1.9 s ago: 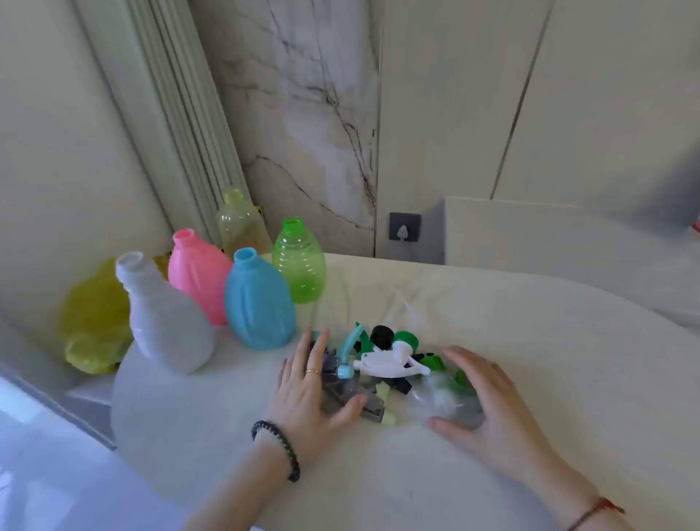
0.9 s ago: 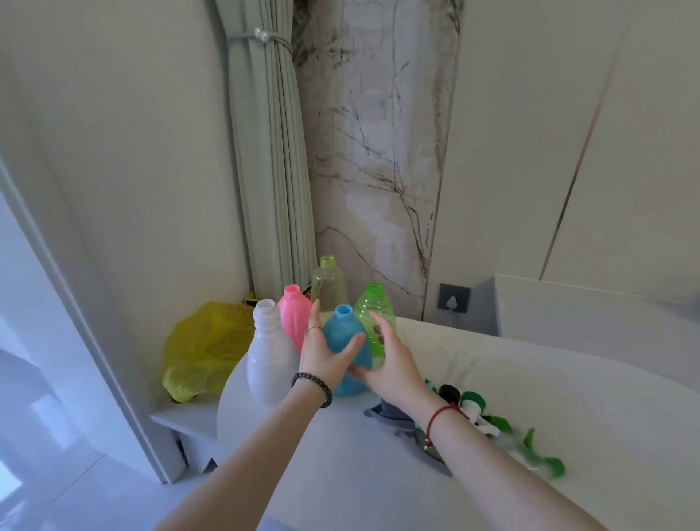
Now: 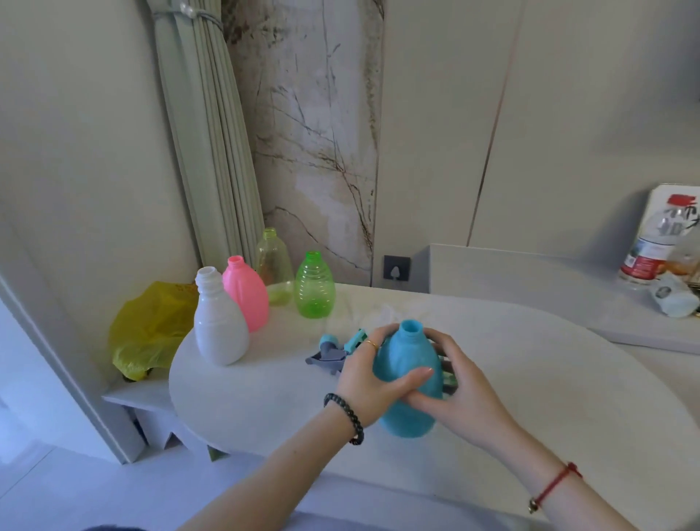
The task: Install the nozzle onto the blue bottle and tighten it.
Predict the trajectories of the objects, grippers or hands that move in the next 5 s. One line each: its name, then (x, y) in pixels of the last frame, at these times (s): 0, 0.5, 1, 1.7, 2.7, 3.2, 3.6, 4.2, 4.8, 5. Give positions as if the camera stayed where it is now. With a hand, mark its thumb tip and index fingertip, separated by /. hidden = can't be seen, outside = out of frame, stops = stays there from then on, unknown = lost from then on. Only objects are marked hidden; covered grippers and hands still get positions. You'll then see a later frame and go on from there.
blue bottle: (408, 379) (423, 389) (424, 387) (432, 394) (431, 388) stops
gray and blue spray nozzle: (331, 354) (334, 349) (332, 314) (415, 273) (487, 240) (443, 308) (444, 309) (443, 320) (437, 325) (448, 331)
left hand: (431, 374)/(411, 329) (351, 354)/(338, 316) (345, 323)/(341, 313) (423, 246)/(430, 272) (439, 406)/(418, 341) (440, 400)/(419, 337) (441, 402)/(420, 341) (440, 402)/(418, 340) stops
right hand: (393, 392)/(410, 335) (411, 405)/(433, 346) (416, 412)/(436, 339) (416, 307)/(418, 277) (479, 260)/(475, 258) (426, 333)/(423, 323) (424, 328)/(435, 349) (441, 292)/(418, 296) (443, 323)/(431, 330) (445, 317)/(433, 332)

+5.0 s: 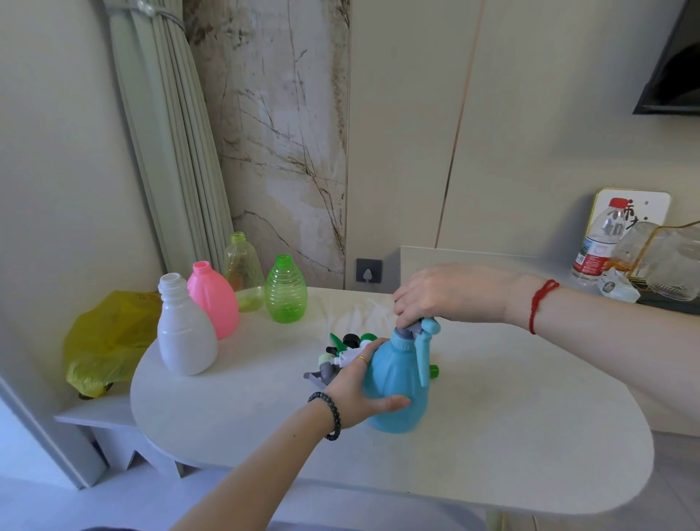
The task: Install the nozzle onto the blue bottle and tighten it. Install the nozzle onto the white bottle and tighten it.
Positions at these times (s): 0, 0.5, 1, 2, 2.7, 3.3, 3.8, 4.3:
blue bottle: (397, 386) (397, 385) (396, 387) (397, 386) (402, 388) (505, 277) (518, 294) (510, 297)
gray and blue spray nozzle: (417, 330) (397, 318) (401, 313) (399, 311) (405, 309) (518, 211) (530, 245) (525, 241)
left hand: (412, 401)/(386, 339) (413, 399)/(387, 340) (411, 399)/(386, 339) (410, 401)/(388, 341) (392, 400)/(374, 344) (504, 285)/(480, 253) (521, 297)/(500, 277) (389, 314)/(380, 282)
right hand: (413, 316)/(403, 331) (408, 316)/(411, 315) (413, 304)/(374, 294) (396, 314)/(394, 295) (425, 366)/(433, 318) (490, 303)/(526, 254) (508, 308)/(533, 279) (430, 290)/(449, 248)

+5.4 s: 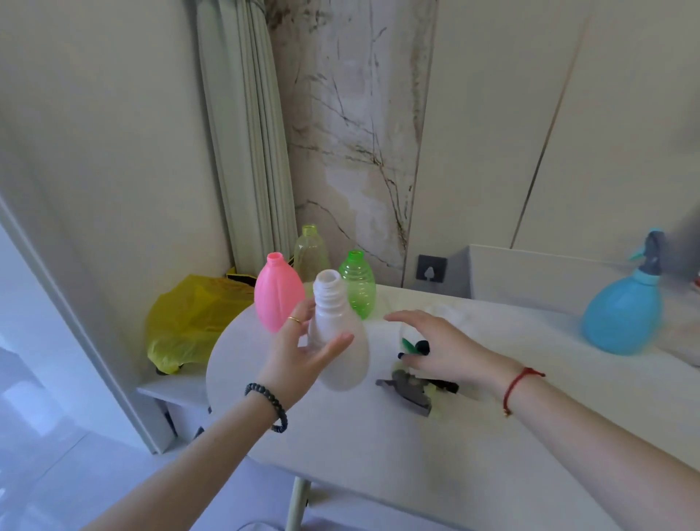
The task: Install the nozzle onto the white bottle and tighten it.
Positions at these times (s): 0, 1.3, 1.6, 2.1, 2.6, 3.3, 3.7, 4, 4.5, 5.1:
white bottle: (338, 334) (417, 379) (420, 378) (427, 378) stops
translucent and green spray nozzle: hidden (492, 381) (538, 348) (625, 140) (452, 281) (457, 297) (432, 301) (429, 293) (444, 293) (446, 295)
left hand: (352, 335)/(336, 296) (430, 383)/(420, 340) (435, 385)/(422, 340) (441, 381)/(428, 338) (444, 381)/(430, 340) (444, 381)/(433, 343) (444, 378)/(428, 340) (445, 379)/(427, 336) (443, 379)/(424, 335) (443, 380)/(429, 339)
right hand: (401, 353)/(382, 313) (479, 403)/(467, 345) (525, 363)/(518, 330) (589, 151)/(542, 145) (440, 304)/(422, 279) (425, 259)/(422, 272) (426, 326)/(415, 306) (417, 326)/(426, 300) (414, 322)/(429, 316) (416, 334)/(435, 302)

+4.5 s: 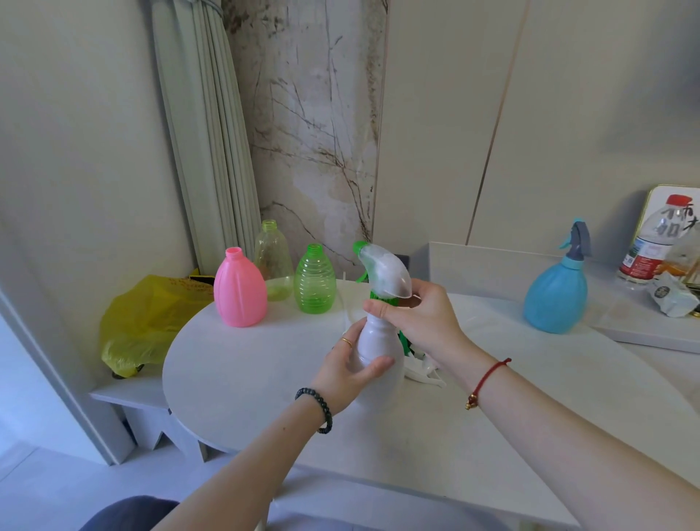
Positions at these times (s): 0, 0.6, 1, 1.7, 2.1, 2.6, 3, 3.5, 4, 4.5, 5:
white bottle: (378, 356) (379, 359) (380, 357) (380, 357) (380, 357) (380, 357) (379, 359) (383, 361) (388, 367) (514, 321) (596, 328)
translucent and green spray nozzle: (384, 272) (388, 274) (389, 275) (392, 275) (393, 278) (387, 284) (382, 279) (385, 278) (386, 282) (523, 231) (620, 261)
left hand: (392, 357)/(375, 318) (391, 357)/(378, 320) (393, 356)/(382, 318) (393, 358)/(381, 322) (391, 358)/(381, 324) (391, 359)/(381, 325) (392, 358)/(376, 320) (396, 360)/(380, 321) (377, 363)/(368, 326) (516, 317)/(499, 291) (602, 335)/(569, 307)
right hand: (361, 302)/(376, 297) (364, 313)/(383, 285) (364, 316)/(378, 290) (371, 306)/(372, 291) (375, 311)/(376, 284) (373, 316)/(367, 289) (372, 308)/(370, 280) (380, 313)/(383, 287) (385, 363)/(391, 301) (498, 342)/(526, 286) (574, 341)/(608, 307)

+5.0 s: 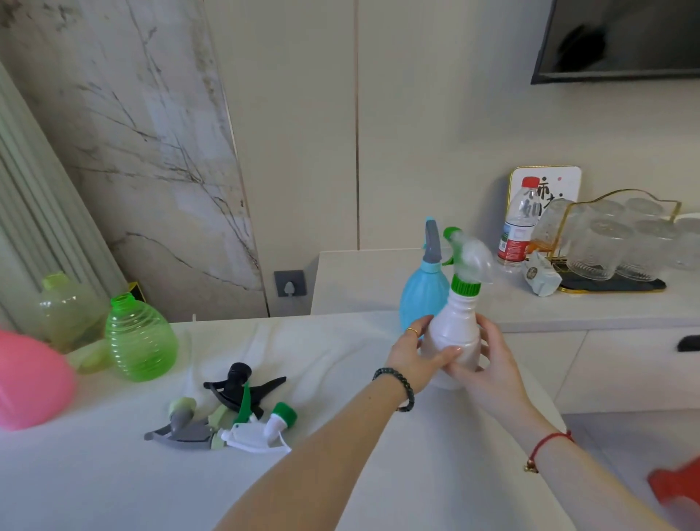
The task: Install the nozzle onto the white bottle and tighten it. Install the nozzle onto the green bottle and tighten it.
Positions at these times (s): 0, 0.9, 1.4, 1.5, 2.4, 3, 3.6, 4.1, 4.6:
white bottle: (454, 339) (399, 379) stops
green ribbed bottle: (140, 339) (140, 339) (134, 332) (123, 332) (126, 475) stops
white and green spray nozzle: (256, 432) (256, 432) (256, 432) (256, 432) (264, 432) (107, 165) (127, 359) (135, 363) (132, 367)
left hand: (459, 347)/(432, 316) (141, 317)/(106, 293) (145, 329)/(115, 303) (136, 330)/(108, 297) (124, 501)/(118, 419) (126, 497)/(120, 415) (131, 493)/(119, 415) (140, 491)/(120, 417) (130, 498)/(122, 414)
right hand: (434, 358)/(462, 314) (171, 349)/(202, 280) (139, 357)/(146, 305) (137, 355)/(134, 303) (289, 425)/(257, 421) (105, 211)/(88, 200) (108, 392)/(107, 376) (91, 413)/(114, 389) (98, 414)/(114, 396)

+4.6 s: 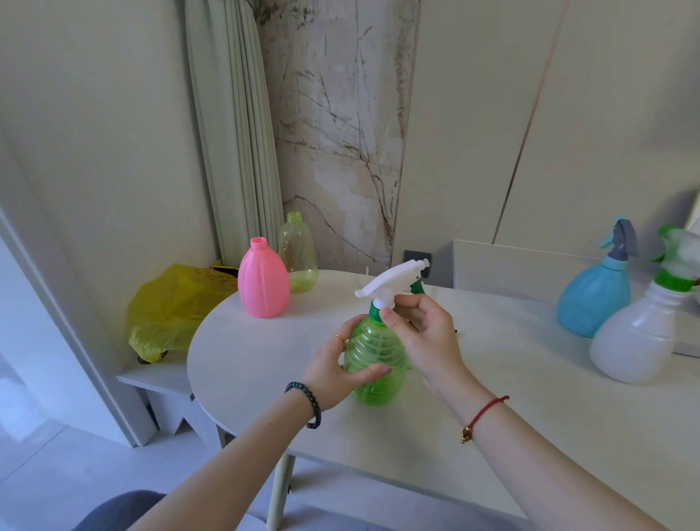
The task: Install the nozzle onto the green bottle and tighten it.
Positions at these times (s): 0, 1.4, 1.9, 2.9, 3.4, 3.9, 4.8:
green ribbed bottle: (376, 359) (376, 359) (376, 359) (376, 359) (376, 359) (377, 360) (453, 365)
white and green spray nozzle: (393, 282) (392, 284) (392, 283) (394, 287) (395, 287) (394, 286) (462, 288)
left hand: (392, 370)/(374, 316) (392, 368)/(373, 315) (393, 370)/(374, 316) (391, 368)/(372, 317) (395, 369)/(374, 316) (399, 368)/(373, 316) (439, 361)/(429, 321)
right hand: (377, 307)/(387, 298) (379, 309)/(375, 297) (375, 306)/(366, 299) (371, 319)/(372, 302) (376, 311)/(365, 300) (371, 312)/(365, 302) (417, 391)/(449, 330)

